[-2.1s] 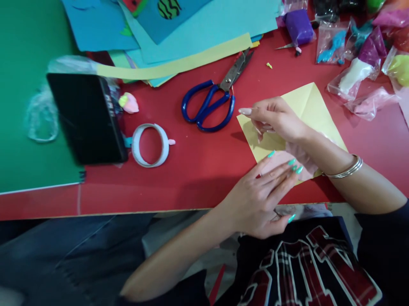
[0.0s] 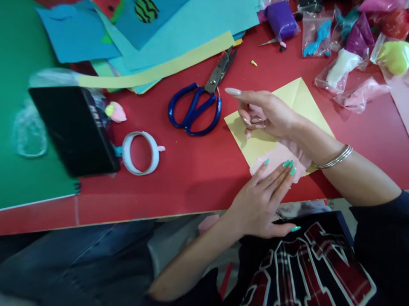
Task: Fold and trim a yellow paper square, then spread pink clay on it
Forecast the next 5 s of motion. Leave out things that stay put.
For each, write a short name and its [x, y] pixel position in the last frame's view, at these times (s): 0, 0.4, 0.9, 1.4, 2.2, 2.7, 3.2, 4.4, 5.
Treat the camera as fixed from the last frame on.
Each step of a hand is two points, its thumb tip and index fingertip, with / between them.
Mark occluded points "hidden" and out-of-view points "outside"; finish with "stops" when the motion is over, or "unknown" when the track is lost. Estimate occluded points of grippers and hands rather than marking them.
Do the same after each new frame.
yellow paper square with pink clay spread on it: [281, 133] [281, 136] [282, 136] [283, 139] [308, 131] [305, 140] [302, 138] stops
lump of pink clay: [256, 112] [257, 112] [257, 113] [258, 117] [317, 48] hidden hidden hidden hidden
left hand: [296, 228]/[295, 176] [290, 235]/[298, 187] [296, 216]/[290, 167] [292, 221]/[291, 190] [310, 168]/[312, 134] [277, 150]/[286, 127] [260, 163]/[257, 136] [257, 193]/[259, 173] [272, 171]/[262, 151]
right hand: [219, 79]/[251, 119] [218, 83]/[252, 119] [220, 86]/[250, 119] [221, 93]/[253, 117] unknown

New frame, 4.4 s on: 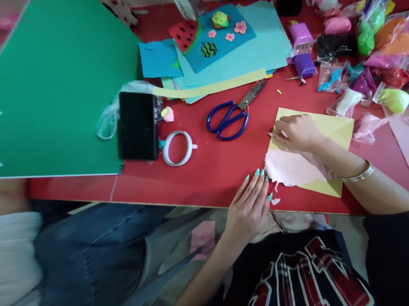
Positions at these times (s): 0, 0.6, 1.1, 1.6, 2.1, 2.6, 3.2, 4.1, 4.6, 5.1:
yellow paper square with pink clay spread on it: [309, 153] [310, 153] [309, 152] [309, 153] [309, 152] [308, 153] [331, 179] [327, 173] [317, 180] [315, 187]
lump of pink clay: hidden hidden hidden hidden hidden hidden [285, 127] [305, 135] [304, 131] hidden
left hand: [265, 197]/[271, 178] [280, 179]/[274, 161] [264, 185]/[262, 171] [275, 204]/[278, 200] [256, 192]/[261, 190] [238, 169]/[249, 172] [257, 151]/[255, 163] [287, 159]/[285, 159] [279, 151]/[278, 155] [280, 155]/[285, 148]
right hand: [273, 133]/[279, 135] [274, 133]/[279, 134] [274, 133]/[279, 134] [273, 133]/[279, 134] [276, 126]/[281, 127] [277, 143]/[263, 143] [280, 140]/[271, 137] [299, 147]/[291, 151] [292, 143]/[288, 148] [288, 151]/[289, 156]

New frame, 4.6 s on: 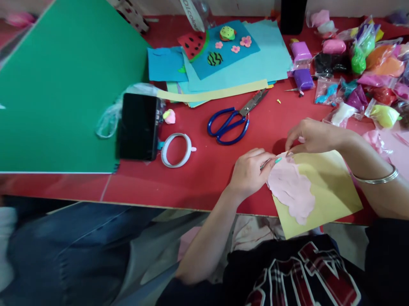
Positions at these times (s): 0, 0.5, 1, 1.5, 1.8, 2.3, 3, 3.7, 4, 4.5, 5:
yellow paper square with pink clay spread on it: [312, 187] [310, 195] [310, 196] [313, 194] [311, 194] [309, 191] [306, 193] [310, 177] [310, 168] [313, 171] [305, 179]
left hand: [277, 157]/[275, 162] [277, 162]/[282, 155] [285, 161]/[280, 163] [263, 160]/[264, 165] [271, 162]/[268, 168] [270, 164]/[264, 164] [271, 167]/[263, 171] [245, 156]/[241, 172] [252, 154]/[258, 157] [269, 158]/[268, 146] [270, 155]/[268, 160]
right hand: [290, 151]/[286, 155] [285, 158]/[286, 163] [286, 162]/[286, 168] [289, 165]/[288, 167] [287, 163]/[288, 166] [289, 160]/[289, 161] [293, 158]/[295, 159] [297, 142]/[297, 140] [293, 138]/[286, 131] [283, 136]/[280, 133] [278, 140]/[282, 140]

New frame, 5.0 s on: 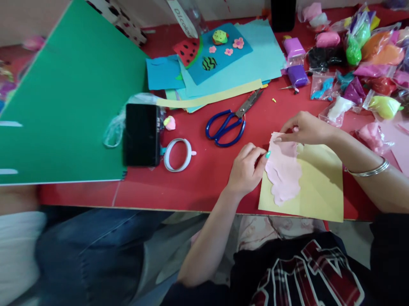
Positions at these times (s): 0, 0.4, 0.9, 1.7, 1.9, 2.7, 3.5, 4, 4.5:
yellow paper square with pink clay spread on it: [304, 177] [305, 170] [299, 173] [299, 177] [299, 175] [303, 165] stops
left hand: [267, 154]/[267, 159] [265, 160]/[265, 164] [268, 159]/[266, 167] [260, 153]/[259, 158] [251, 156]/[255, 151] [272, 157]/[276, 152] [269, 180]/[266, 153] [281, 189]/[268, 152] [268, 172]/[265, 140]
right hand: [275, 138]/[279, 139] [275, 133]/[284, 135] [273, 136]/[285, 138] [281, 141]/[288, 140] [284, 135]/[288, 135] [281, 135]/[280, 135] [283, 134]/[281, 135] [283, 135]/[281, 135] [283, 134]/[280, 131]

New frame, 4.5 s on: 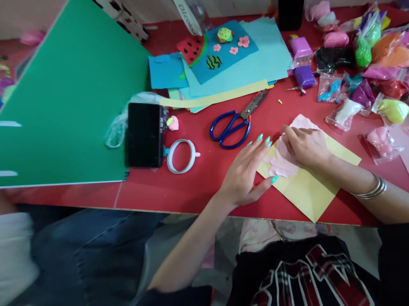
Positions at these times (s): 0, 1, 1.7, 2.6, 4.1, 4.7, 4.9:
yellow paper square with pink clay spread on it: [309, 169] [310, 169] [311, 163] [309, 164] [310, 182] [306, 178] [306, 178]
lump of pink clay: hidden hidden [303, 216] [327, 155] [294, 156] hidden hidden
left hand: [274, 177]/[272, 143] [282, 198]/[280, 164] [309, 229]/[303, 209] [280, 164]/[278, 141] [280, 219]/[282, 179] [291, 204]/[276, 164] [289, 204]/[276, 165]
right hand: [289, 137]/[285, 133] [279, 147]/[279, 144] [300, 214]/[298, 194] [304, 155]/[315, 157] [275, 157]/[291, 164] [295, 178]/[279, 175] [295, 180]/[280, 172]

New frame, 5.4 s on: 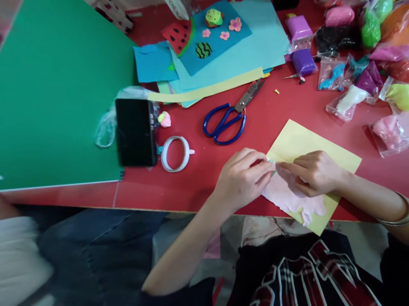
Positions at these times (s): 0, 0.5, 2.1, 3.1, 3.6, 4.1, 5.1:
yellow paper square with pink clay spread on it: [308, 175] [310, 173] [299, 181] [299, 181] [306, 176] [307, 174] [307, 173]
lump of pink clay: hidden hidden [340, 200] [355, 207] hidden hidden hidden
left hand: [270, 166]/[273, 165] [269, 165]/[274, 164] [203, 239]/[211, 232] [227, 197]/[235, 184] [291, 195]/[284, 167] [300, 212]/[286, 166] [290, 194]/[271, 147]
right hand: [295, 175]/[279, 168] [294, 176]/[283, 172] [325, 200]/[327, 208] [340, 194]/[333, 174] [266, 134]/[288, 149] [266, 130]/[285, 151] [270, 129]/[283, 150]

